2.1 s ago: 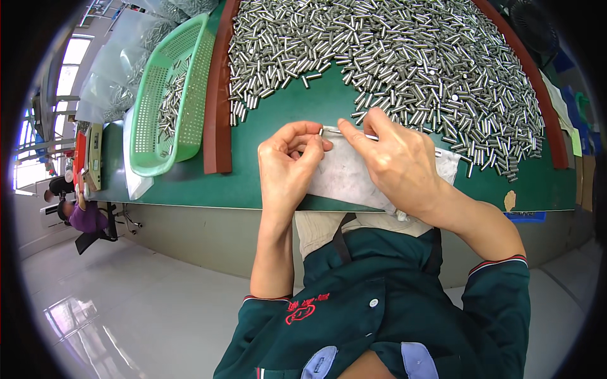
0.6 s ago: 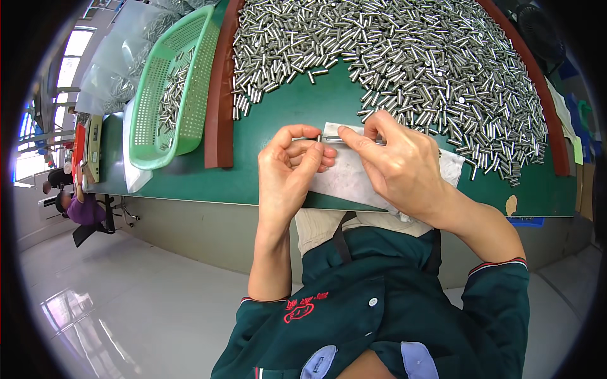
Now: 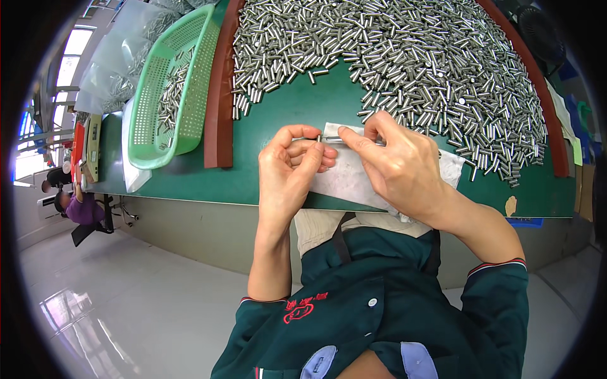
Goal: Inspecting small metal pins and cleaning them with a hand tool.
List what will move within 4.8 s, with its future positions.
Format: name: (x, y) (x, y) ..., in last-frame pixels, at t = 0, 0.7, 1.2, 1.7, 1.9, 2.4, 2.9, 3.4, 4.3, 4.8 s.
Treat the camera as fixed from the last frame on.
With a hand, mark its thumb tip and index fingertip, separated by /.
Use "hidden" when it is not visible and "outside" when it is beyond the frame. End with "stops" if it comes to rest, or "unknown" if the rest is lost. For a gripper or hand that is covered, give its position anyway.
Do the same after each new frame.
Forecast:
thin dark metal file: (377, 143) (377, 143) (378, 142) (377, 142) (377, 141) (381, 137) (388, 134) (392, 133) (394, 125) (387, 137)
small steel pin: (319, 138) (317, 138) (318, 138) (317, 139) (316, 139) (319, 144) (326, 141) (323, 141) (279, 135) hidden
right hand: (367, 153)/(349, 135) (366, 152)/(348, 134) (366, 153)/(348, 136) (363, 152)/(346, 135) (365, 151)/(344, 133) (369, 147)/(343, 129) (373, 145)/(354, 128) (377, 147)/(355, 127) (380, 141)/(356, 120) (376, 149)/(349, 131)

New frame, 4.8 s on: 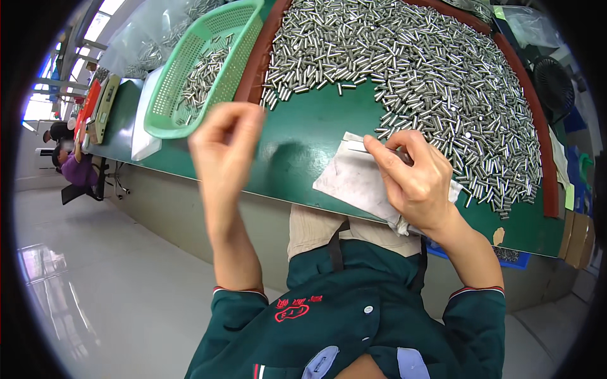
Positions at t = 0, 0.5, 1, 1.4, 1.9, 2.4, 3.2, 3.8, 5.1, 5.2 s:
thin dark metal file: (399, 154) (395, 157) (427, 108) (426, 111) (426, 116) (429, 118) (486, 128) (526, 261) (504, 264) (504, 259)
left hand: (250, 109)/(248, 109) (344, 140)/(339, 147) (314, 139)/(311, 136) (327, 148)/(334, 139) (323, 148)/(327, 141) (346, 154)/(344, 152) (182, 233)/(175, 231) (168, 199)/(149, 201) (131, 202)/(122, 188) (133, 199)/(122, 186)
right hand: (387, 164)/(369, 142) (388, 165)/(367, 145) (427, 124)/(420, 105) (428, 124)/(423, 106) (426, 125)/(420, 107) (428, 125)/(422, 108) (490, 134)/(483, 109) (535, 272)/(536, 251) (497, 265)/(501, 259) (498, 259)/(501, 255)

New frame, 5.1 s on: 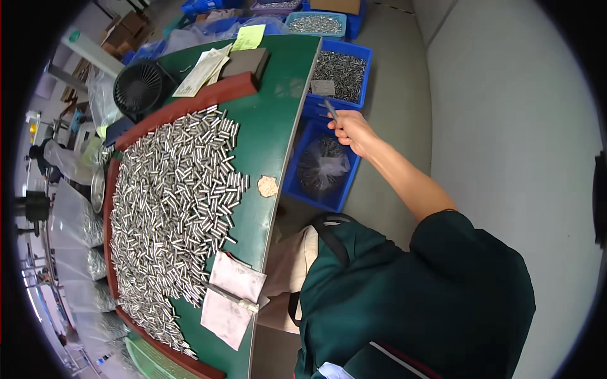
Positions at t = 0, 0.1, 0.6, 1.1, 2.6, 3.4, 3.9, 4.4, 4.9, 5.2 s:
scraper blade with cloth-wrapped handle: (233, 298) (233, 298) (233, 298) (233, 298) (233, 298) (233, 298) (225, 290) (200, 317) (157, 281) (149, 233)
left hand: outside outside outside outside outside outside (187, 324)/(183, 326) (163, 269)/(159, 269) (167, 272)/(163, 275) (154, 278)/(152, 267)
right hand: (333, 123)/(327, 118) (325, 124)/(321, 119) (302, 95)/(300, 100) (295, 91)/(294, 94) (314, 93)/(314, 89) (272, 292)/(241, 305) (262, 289)/(249, 304) (211, 316)/(200, 317) (135, 273)/(160, 279) (118, 201)/(134, 220)

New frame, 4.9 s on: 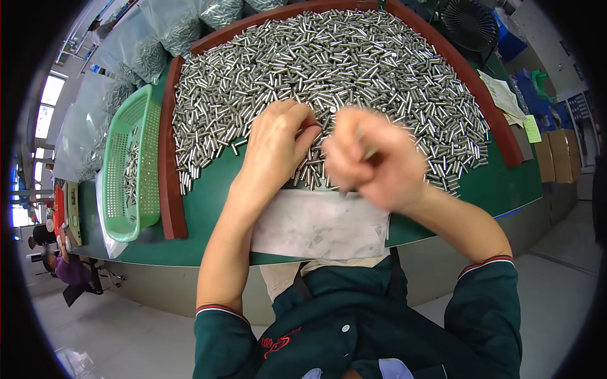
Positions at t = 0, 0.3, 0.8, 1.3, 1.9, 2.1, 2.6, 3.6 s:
scraper blade with cloth-wrapped handle: (365, 159) (398, 115) (385, 130) (382, 128) (387, 124) (388, 123) (389, 122) hidden
small steel pin: hidden (301, 108) (293, 111) (281, 108) hidden hidden hidden hidden
left hand: (309, 129)/(304, 125) (294, 113)/(301, 103) (284, 106)/(300, 104) (267, 95)/(289, 104) (330, 113)/(331, 107) (307, 98)/(307, 99) (304, 112)/(307, 104) (331, 130)/(334, 122)
right hand: (363, 114)/(358, 156) (424, 59)/(417, 92) (399, 72)/(398, 107) (396, 74)/(395, 106) unknown

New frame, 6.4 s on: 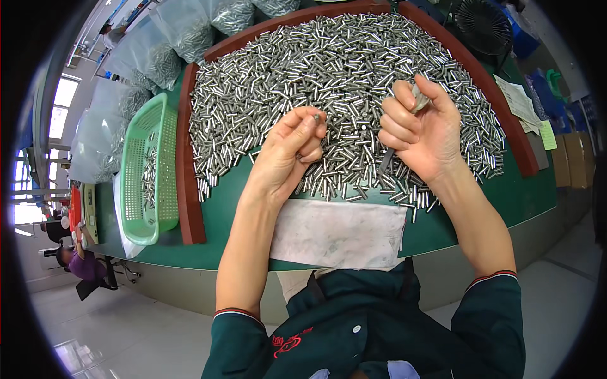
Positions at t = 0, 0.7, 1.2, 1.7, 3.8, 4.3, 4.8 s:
left hand: (306, 115)/(319, 117) (348, 144)/(344, 141) (328, 130)/(321, 124) (329, 130)/(334, 122) (298, 120)/(309, 129) (301, 120)/(310, 132) (294, 119)/(313, 118)

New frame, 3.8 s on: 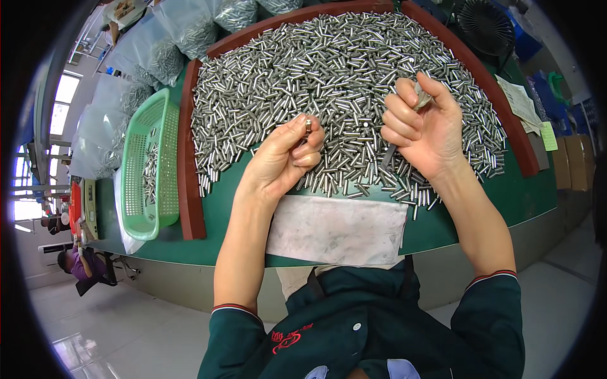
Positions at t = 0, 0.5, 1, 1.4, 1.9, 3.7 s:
left hand: (301, 117)/(311, 127) (304, 117)/(313, 129) (296, 116)/(315, 115) (288, 116)/(304, 123) (339, 155)/(342, 143) (314, 125)/(327, 120)

